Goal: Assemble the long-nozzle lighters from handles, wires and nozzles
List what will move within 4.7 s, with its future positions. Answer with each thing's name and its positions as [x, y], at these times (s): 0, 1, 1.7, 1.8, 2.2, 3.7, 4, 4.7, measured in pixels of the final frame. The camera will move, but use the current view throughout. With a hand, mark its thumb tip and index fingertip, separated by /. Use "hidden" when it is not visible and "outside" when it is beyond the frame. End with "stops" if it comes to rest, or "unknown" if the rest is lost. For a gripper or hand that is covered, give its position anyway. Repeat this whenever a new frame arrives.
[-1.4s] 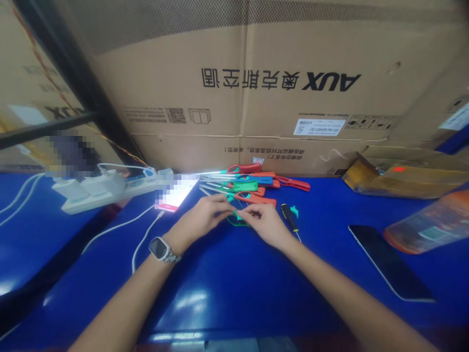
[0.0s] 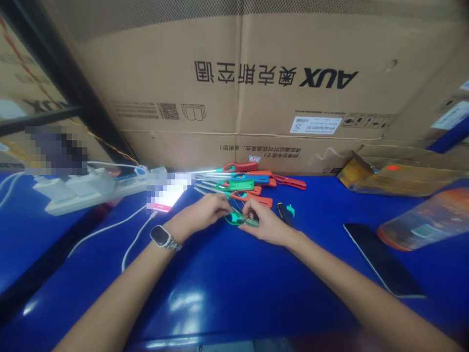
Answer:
green long-nozzle lighter body: [243, 220] [236, 219] [233, 220] [233, 220] [232, 220] [251, 223] stops
left hand: [230, 211]/[235, 217] [228, 218]/[231, 214] [230, 225]/[229, 227] [230, 225]/[229, 226] [230, 226]/[229, 227] [245, 227]/[248, 226] stops
right hand: [240, 227]/[246, 218] [237, 217]/[238, 218] [237, 220]/[237, 219] [236, 220]/[237, 219] [236, 220]/[234, 223] [259, 223]/[252, 224] stops

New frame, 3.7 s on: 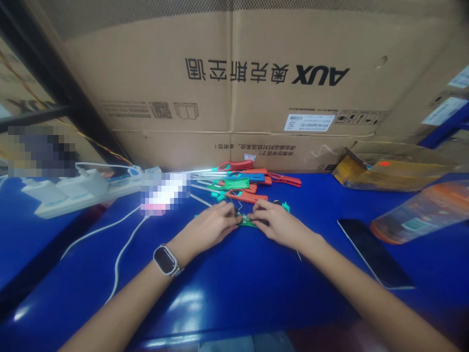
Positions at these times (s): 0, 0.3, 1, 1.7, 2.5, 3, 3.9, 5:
green long-nozzle lighter body: [246, 221] [247, 221] [245, 221] [240, 220] [240, 220] [234, 218] [235, 224] [231, 223]
green handle cover: [235, 184] [235, 184] [235, 184] [230, 185] [239, 193] [242, 206] [240, 221] [245, 213]
left hand: [239, 225]/[242, 224] [240, 224]/[242, 227] [240, 227]/[243, 225] [211, 195]/[214, 196] [216, 188]/[217, 189] [208, 214]/[221, 208] [217, 215]/[224, 216] [217, 217]/[225, 216]
right hand: [254, 221]/[247, 223] [253, 221]/[248, 222] [252, 222]/[246, 224] [235, 188]/[233, 179] [253, 203]/[242, 192] [245, 216]/[241, 202] [242, 229]/[240, 222] [241, 226]/[238, 204]

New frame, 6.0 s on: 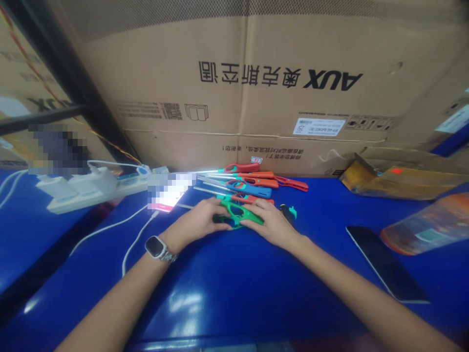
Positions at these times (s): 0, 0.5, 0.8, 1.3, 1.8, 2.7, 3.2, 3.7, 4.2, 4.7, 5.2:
green long-nozzle lighter body: [236, 223] [236, 220] [236, 220] [238, 222] [238, 222] [239, 223] [244, 197] [250, 196] [239, 218] [164, 230] [173, 236]
green handle cover: [243, 213] [243, 216] [243, 217] [243, 220] [242, 221] [242, 221] [247, 198] [252, 198] [241, 226] [163, 238] [169, 245]
teal nozzle collar: hidden hidden hidden hidden hidden hidden hidden [199, 222] [199, 222] [199, 222] [224, 200]
left hand: [232, 229]/[231, 220] [216, 220]/[218, 217] [215, 217]/[216, 223] [215, 218]/[216, 220] [216, 224]/[223, 212] [229, 223]/[231, 219] [227, 194]/[226, 178] [248, 171]/[249, 182] [240, 172]/[236, 188] [190, 180]/[185, 191] [201, 184]/[205, 199]
right hand: [241, 223]/[239, 208] [242, 224]/[239, 210] [243, 225]/[239, 211] [241, 229]/[237, 214] [241, 231]/[236, 216] [239, 230]/[246, 224] [246, 207]/[240, 206] unknown

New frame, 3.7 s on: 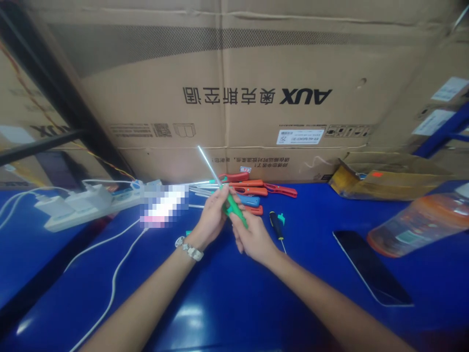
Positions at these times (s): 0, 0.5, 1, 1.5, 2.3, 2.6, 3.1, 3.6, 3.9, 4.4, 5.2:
green long-nozzle lighter body: [234, 207] [223, 229] [152, 244] [161, 250] [219, 215] [216, 218] [214, 218] [215, 219] [215, 217] [215, 214] [215, 212]
green handle cover: [235, 209] [225, 237] [150, 252] [157, 258] hidden hidden hidden hidden hidden hidden hidden
teal nozzle collar: [188, 233] [188, 233] [188, 233] [210, 212] [246, 191] [245, 193] [245, 196] [245, 199] [244, 202] [247, 197] [246, 188]
left hand: [230, 184]/[233, 193] [223, 185]/[220, 200] [176, 195]/[172, 206] [187, 198]/[192, 212] [218, 222]/[214, 230] [216, 223]/[213, 230] [214, 224]/[212, 229] [213, 224]/[210, 229] [211, 223]/[208, 229] [212, 221]/[209, 226] [213, 217]/[212, 220]

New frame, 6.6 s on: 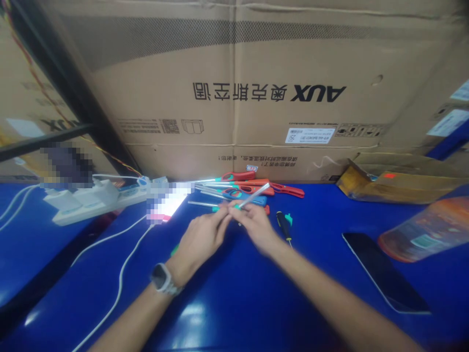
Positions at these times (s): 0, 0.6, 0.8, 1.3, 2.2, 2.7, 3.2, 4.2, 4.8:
green long-nozzle lighter body: [229, 214] [224, 217] [222, 217] [217, 219] [222, 217] [222, 216] [223, 219] [226, 220] [244, 200]
green handle cover: hidden [224, 218] [221, 218] [216, 219] [222, 218] [221, 217] [222, 221] [224, 223] [246, 202]
teal nozzle collar: [237, 207] [232, 213] [230, 213] [231, 212] [230, 210] [233, 209] [234, 209] [234, 204] [224, 176]
left hand: [225, 215]/[224, 217] [229, 220]/[226, 215] [231, 219]/[233, 215] [228, 222]/[231, 218] [233, 220]/[233, 216] [228, 223]/[231, 218] [231, 224]/[232, 223] [239, 220]/[244, 211] unknown
right hand: [238, 196]/[235, 197] [227, 202]/[229, 208] [230, 202]/[234, 214] [232, 215]/[231, 209] [226, 207]/[233, 210] [234, 203]/[239, 204] [236, 201]/[241, 204] [225, 211]/[224, 213] [245, 211]/[240, 199]

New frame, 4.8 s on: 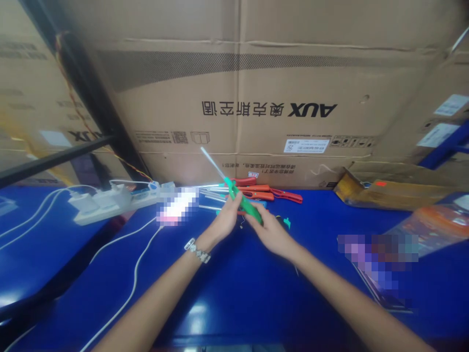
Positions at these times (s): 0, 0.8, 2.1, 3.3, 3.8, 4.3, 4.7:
green long-nozzle lighter body: [246, 205] [242, 190] [246, 191] [246, 191] [239, 189] stops
green handle cover: [248, 207] [244, 191] [248, 191] [248, 191] [241, 189] stops
teal trigger piece: [287, 223] [287, 223] [288, 217] [240, 235] stops
orange long-nozzle lighter: [254, 212] [254, 212] [254, 212] [243, 210] [244, 201] stops
blue long-nozzle lighter: [234, 201] [234, 201] [234, 201] [245, 202] [246, 193] [246, 194] [242, 193]
right hand: [247, 215]/[243, 204] [258, 191]/[254, 183] [292, 222]/[291, 219] [254, 214]/[250, 202] [254, 200]/[252, 191] [252, 200]/[249, 189] [251, 203]/[244, 190]

